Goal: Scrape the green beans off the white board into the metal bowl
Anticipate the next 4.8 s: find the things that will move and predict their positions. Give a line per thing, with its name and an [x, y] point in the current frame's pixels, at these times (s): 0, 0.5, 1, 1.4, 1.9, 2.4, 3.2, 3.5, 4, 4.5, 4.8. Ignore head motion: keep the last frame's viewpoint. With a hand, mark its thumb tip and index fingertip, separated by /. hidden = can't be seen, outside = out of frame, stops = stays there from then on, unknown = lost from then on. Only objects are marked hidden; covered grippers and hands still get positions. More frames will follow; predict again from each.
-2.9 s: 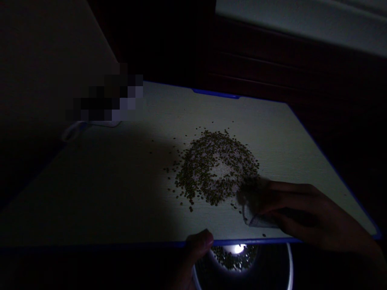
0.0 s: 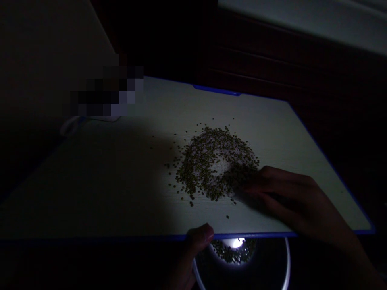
clear plastic scraper: [248, 187] [243, 188] [242, 190] [240, 193] [244, 186] [236, 188] [229, 185] [226, 190] [225, 190] stops
metal bowl: [241, 259] [242, 261] [242, 260] [243, 261] [242, 261] [242, 262] [242, 263] [241, 263] [243, 262] [249, 262] [248, 263]
left hand: [200, 224]/[207, 215] [198, 227]/[205, 213] [193, 230]/[203, 220] [197, 228]/[203, 219] [201, 227]/[204, 216] [201, 227]/[207, 218] [212, 222]/[221, 215] [215, 228]/[227, 220] [218, 229]/[222, 236] [231, 229]/[222, 239] [230, 228]/[226, 239]
right hand: [259, 196]/[245, 195] [255, 198]/[240, 198] [255, 198]/[243, 196] [255, 201]/[243, 202] [255, 194]/[244, 194] [248, 201]/[233, 195] [240, 200]/[226, 194] [237, 203]/[224, 199] [237, 203]/[224, 199] [234, 202]/[221, 198] [233, 203]/[220, 198]

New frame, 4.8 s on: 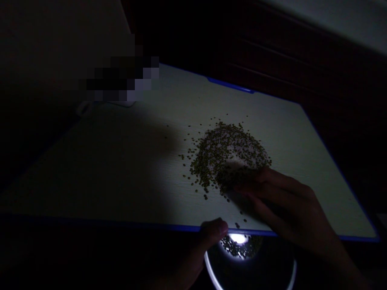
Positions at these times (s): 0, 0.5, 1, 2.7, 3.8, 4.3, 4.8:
clear plastic scraper: [239, 185] [240, 185] [235, 189] [218, 196] [227, 195] [226, 195] [215, 201]
right hand: [250, 199]/[236, 193] [251, 197]/[239, 190] [247, 202]/[233, 193] [241, 219]/[225, 210] [258, 211]/[240, 204] [253, 214]/[237, 205] [244, 229]/[222, 220]

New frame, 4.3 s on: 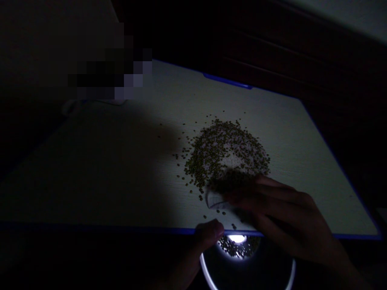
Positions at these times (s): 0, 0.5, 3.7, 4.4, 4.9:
clear plastic scraper: [221, 197] [208, 203] [267, 232] [302, 238] [285, 238]
metal bowl: [247, 258] [247, 258] hidden hidden [215, 234]
right hand: [250, 216]/[232, 207] [240, 233]/[216, 224] [293, 244]/[274, 257] [320, 246]/[307, 258] [303, 258]/[287, 251]

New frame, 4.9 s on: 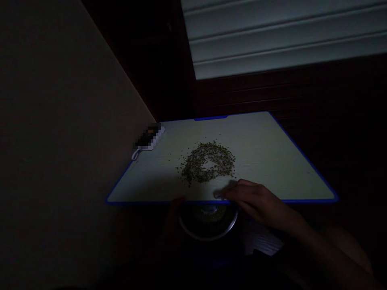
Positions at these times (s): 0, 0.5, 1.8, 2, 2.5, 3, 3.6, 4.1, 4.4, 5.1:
clear plastic scraper: [221, 193] [205, 197] [244, 174] [243, 176] [239, 174] [234, 177] [215, 185] [217, 185] [210, 177] [208, 181]
left hand: [185, 203]/[187, 198] [190, 196]/[196, 194] [189, 197]/[193, 190] [190, 197]/[193, 190] [188, 199]/[192, 188] [188, 200]/[191, 188] [190, 202]/[191, 188] [190, 201]/[186, 188] [190, 201]/[188, 187] [189, 201]/[190, 187]
right hand: [234, 203]/[220, 198] [217, 203]/[206, 197] [248, 172]/[247, 171] [248, 174]/[246, 172] [243, 175]/[241, 173] [238, 176]/[236, 174] [219, 184]/[217, 183] [221, 184]/[219, 184] [214, 178]/[212, 177] [211, 182]/[208, 181]

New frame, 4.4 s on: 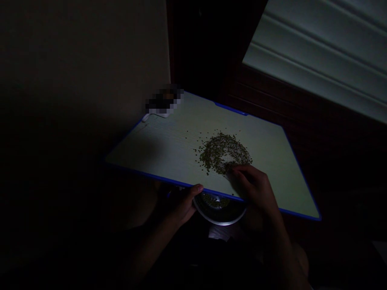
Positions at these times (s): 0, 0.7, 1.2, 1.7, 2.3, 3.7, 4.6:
clear plastic scraper: [232, 171] [230, 175] [225, 183] [225, 182] [224, 183] [220, 163] [216, 167]
metal bowl: [220, 206] [219, 206] [220, 207] [219, 206] [220, 206] [209, 205] [200, 203]
left hand: [198, 187]/[195, 171] [200, 187]/[197, 172] [199, 187]/[197, 172] [199, 186]/[195, 170] [200, 187]/[194, 170] [192, 188]/[188, 169] [179, 184]/[181, 174]
right hand: [238, 174]/[233, 171] [234, 176]/[229, 175] [230, 183]/[223, 181] [231, 184]/[224, 182] [231, 185]/[225, 185] [225, 165]/[226, 158] [220, 174]/[219, 166]

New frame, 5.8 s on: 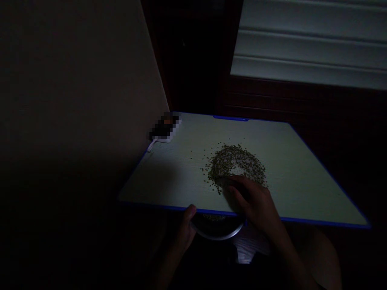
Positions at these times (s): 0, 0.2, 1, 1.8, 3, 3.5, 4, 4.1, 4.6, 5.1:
clear plastic scraper: [226, 183] [223, 183] [222, 182] [223, 183] [218, 181] stops

